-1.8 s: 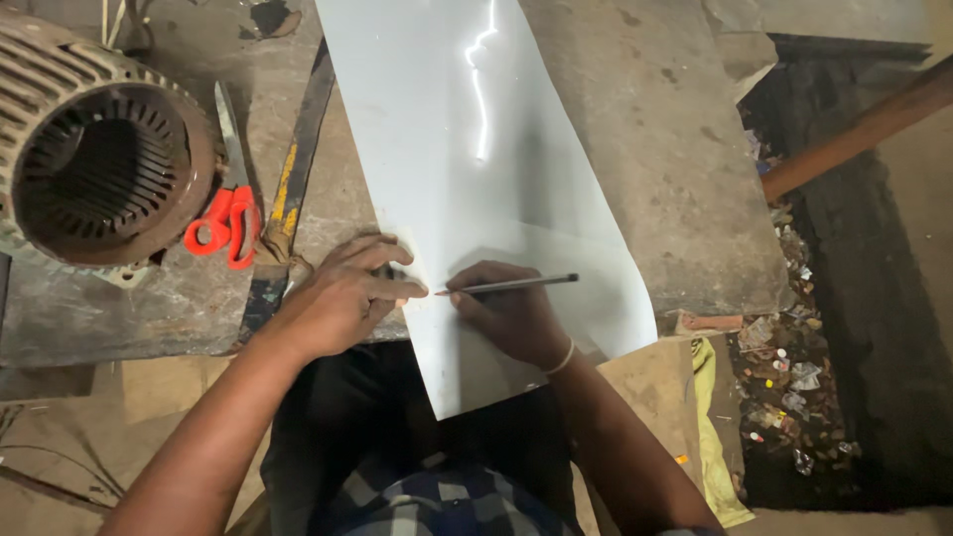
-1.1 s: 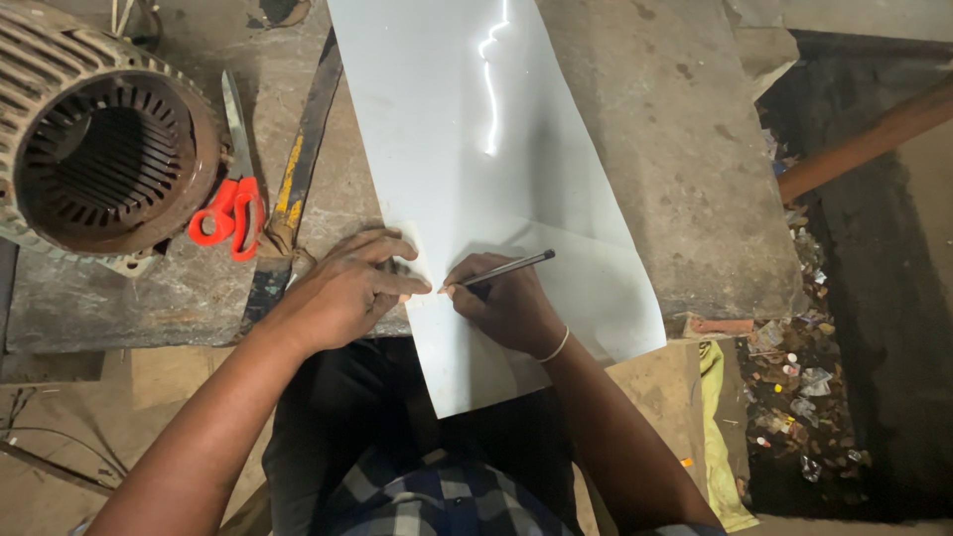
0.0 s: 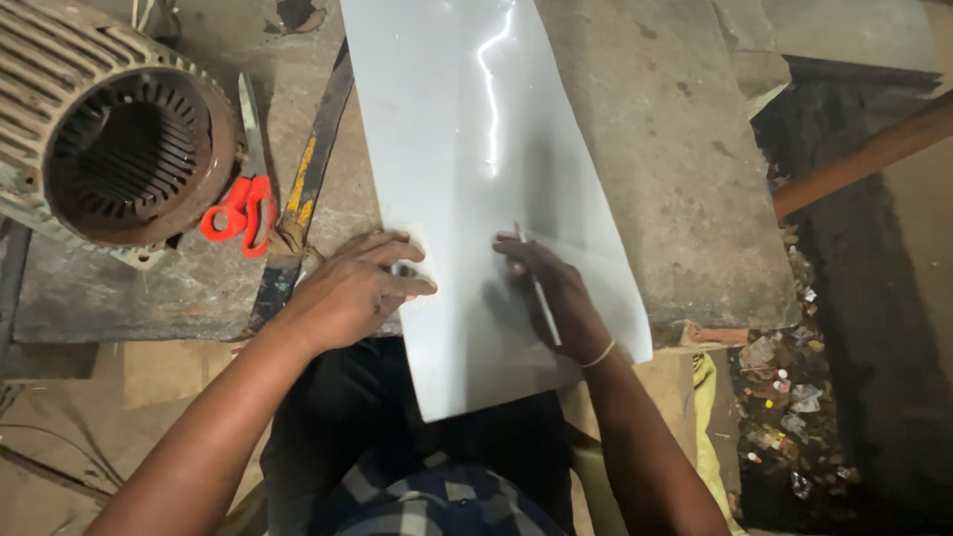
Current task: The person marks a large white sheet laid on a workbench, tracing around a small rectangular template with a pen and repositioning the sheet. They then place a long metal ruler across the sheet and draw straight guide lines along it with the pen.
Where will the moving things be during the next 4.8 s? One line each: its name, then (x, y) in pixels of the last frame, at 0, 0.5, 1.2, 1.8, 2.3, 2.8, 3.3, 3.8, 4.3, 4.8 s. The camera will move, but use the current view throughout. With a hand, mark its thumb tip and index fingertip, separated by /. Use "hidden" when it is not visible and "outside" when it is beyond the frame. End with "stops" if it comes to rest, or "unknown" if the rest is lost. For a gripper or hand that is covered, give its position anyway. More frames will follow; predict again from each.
small rectangular cream template: (417, 262) (415, 256) (414, 256) (417, 257) (414, 257) (414, 257) (416, 255) (446, 250) stops
slim pen with black end: (538, 286) (519, 285) (523, 286) (534, 268) (503, 271) (501, 271) (501, 268) (566, 260) (562, 261) (550, 259)
left hand: (396, 302)/(428, 290) (410, 291)/(430, 285) (407, 284)/(426, 282) (404, 286)/(427, 283) (400, 289)/(422, 283) (401, 289)/(422, 283) (400, 285)/(424, 281) (429, 277)/(455, 275) stops
right hand: (518, 271)/(501, 245) (498, 265)/(480, 246) (498, 264)/(483, 243) (480, 277)/(475, 267) (457, 288)/(458, 283) (457, 288)/(457, 284) (460, 284)/(458, 280) (514, 258)/(513, 253) (511, 264)/(508, 257) (497, 271)/(498, 262)

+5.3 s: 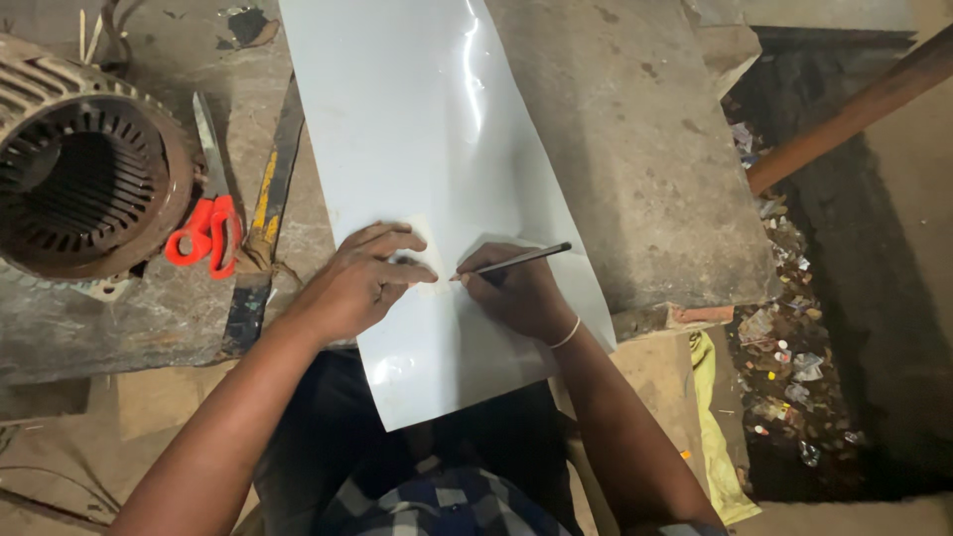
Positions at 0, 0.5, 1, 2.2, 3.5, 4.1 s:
large glossy white sheet: (438, 204) (438, 204) (438, 204) (419, 205) stops
slim pen with black end: (511, 262) (507, 263) (520, 251) (530, 260) (511, 261) (530, 244)
right hand: (467, 281)/(466, 276) (465, 283)/(464, 277) (476, 266)/(470, 261) (484, 248)/(472, 233) (469, 279)/(468, 274) (483, 263)/(480, 259)

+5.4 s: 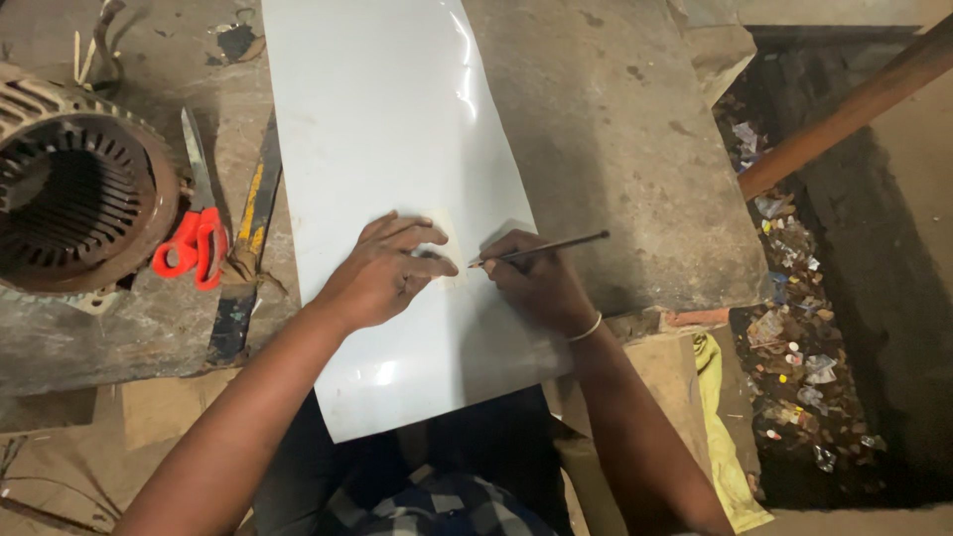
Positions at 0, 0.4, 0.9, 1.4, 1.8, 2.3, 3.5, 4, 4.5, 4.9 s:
small rectangular cream template: (441, 250) (442, 248) (442, 249) (441, 248) (442, 248) (462, 241) stops
slim pen with black end: (538, 250) (525, 255) (525, 255) (543, 240) (565, 244) (571, 247) (549, 245) (537, 245) (538, 245) (573, 235)
left hand: (428, 279)/(452, 274) (425, 278)/(449, 274) (424, 280)/(450, 275) (424, 278)/(449, 273) (424, 277)/(450, 272) (444, 272)/(470, 267) stops
right hand: (491, 267)/(488, 263) (484, 275)/(481, 271) (483, 277)/(480, 272) (492, 262)/(488, 260) (509, 245)/(504, 240) (516, 241)/(510, 235) (501, 265)/(499, 259) (496, 270)/(493, 262) (498, 268)/(494, 263) (516, 243)/(511, 240)

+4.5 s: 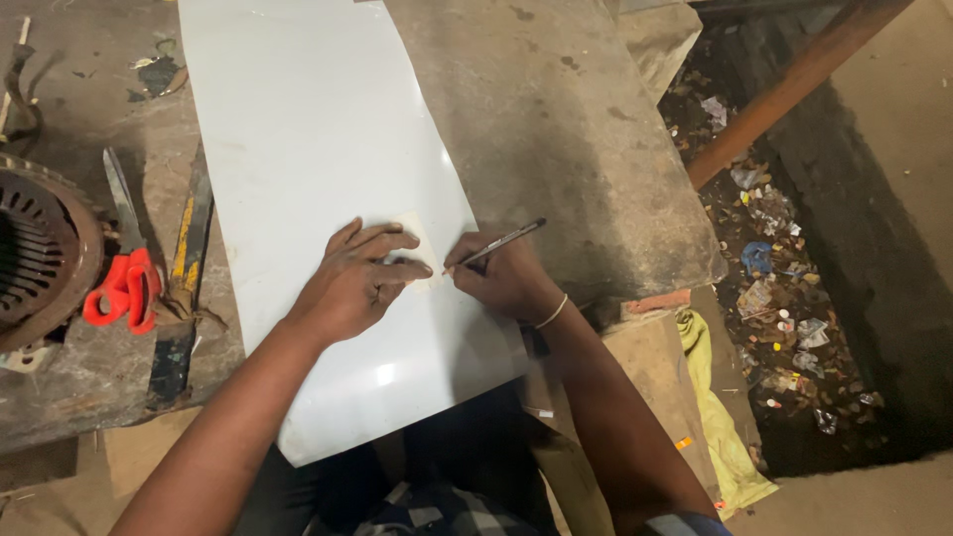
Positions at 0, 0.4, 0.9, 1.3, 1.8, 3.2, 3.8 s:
small rectangular cream template: (415, 252) (416, 251) (444, 239) (444, 240) (445, 240) (446, 241) (398, 250)
slim pen with black end: (494, 246) (528, 231) (541, 226) (541, 227) (539, 226) (521, 236) (546, 241)
left hand: (403, 285)/(427, 276) (402, 284)/(427, 276) (430, 269)/(457, 261) (431, 270)/(457, 264) (433, 268)/(456, 264) (427, 271)/(452, 265) (385, 279)/(412, 274)
right hand: (456, 274)/(452, 269) (473, 247)/(468, 244) (488, 234)/(485, 230) (486, 235)/(483, 233) (484, 233)/(483, 233) (482, 264)/(480, 260) (513, 217)/(497, 205)

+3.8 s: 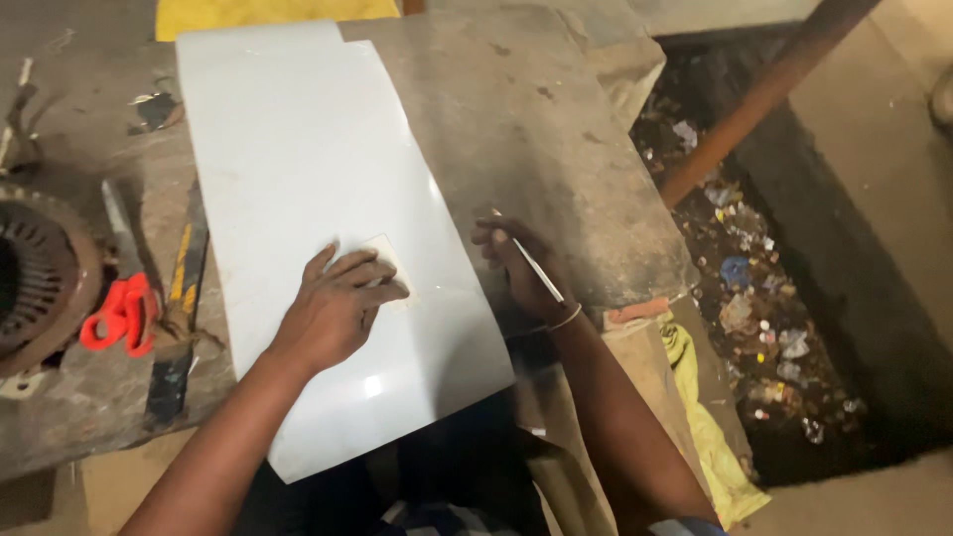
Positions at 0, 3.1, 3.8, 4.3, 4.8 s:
large glossy white sheet: (332, 250) (332, 250) (332, 250) (332, 250) (343, 207)
small rectangular cream template: (389, 271) (402, 256) (402, 256) (402, 256) (407, 211)
slim pen with black end: (530, 259) (478, 284) (494, 257) (471, 271) (441, 226)
right hand: (498, 237)/(482, 226) (440, 272)/(442, 247) (455, 246)/(459, 224) (435, 264)/(439, 240) (427, 226)/(434, 203)

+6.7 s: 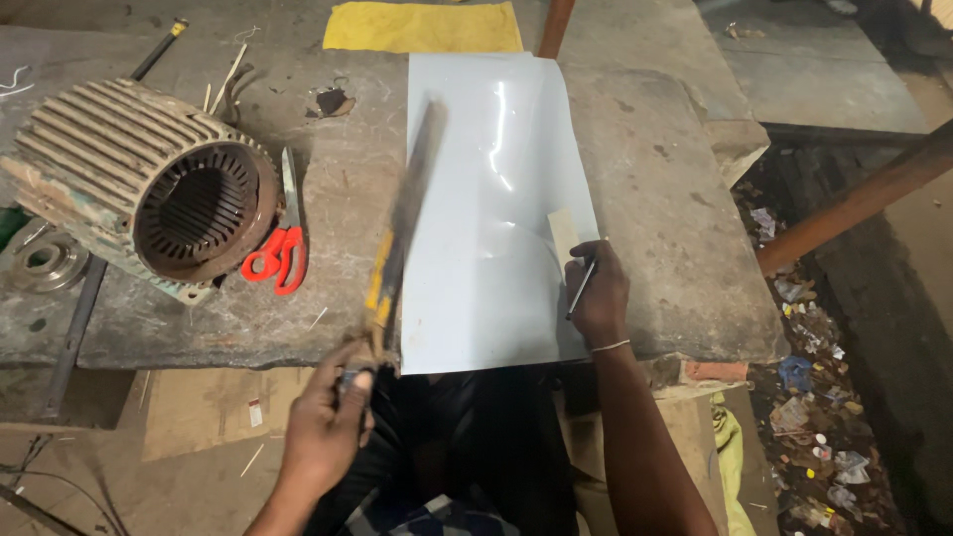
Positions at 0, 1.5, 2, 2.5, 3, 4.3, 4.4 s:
large glossy white sheet: (494, 211) (495, 220) (495, 198) (543, 272) (563, 273) stops
small rectangular cream template: (566, 240) (612, 277) (731, 306) (610, 258) (592, 263) stops
slim pen with black end: (582, 286) (651, 339) (752, 389) (658, 314) (619, 307) (634, 310) (636, 307)
long dark metal ruler blade with yellow paint: (390, 268) (323, 285) stops
left hand: (363, 378)/(357, 346) (490, 412)/(508, 340) (475, 280)/(483, 277) (417, 386)/(453, 382) (361, 351)/(364, 302) (416, 314)/(410, 279) (420, 335)/(412, 298)
right hand: (573, 261)/(579, 252) (619, 303)/(631, 301) (730, 336)/(743, 339) (630, 278)/(641, 269) (610, 283)/(612, 275) stops

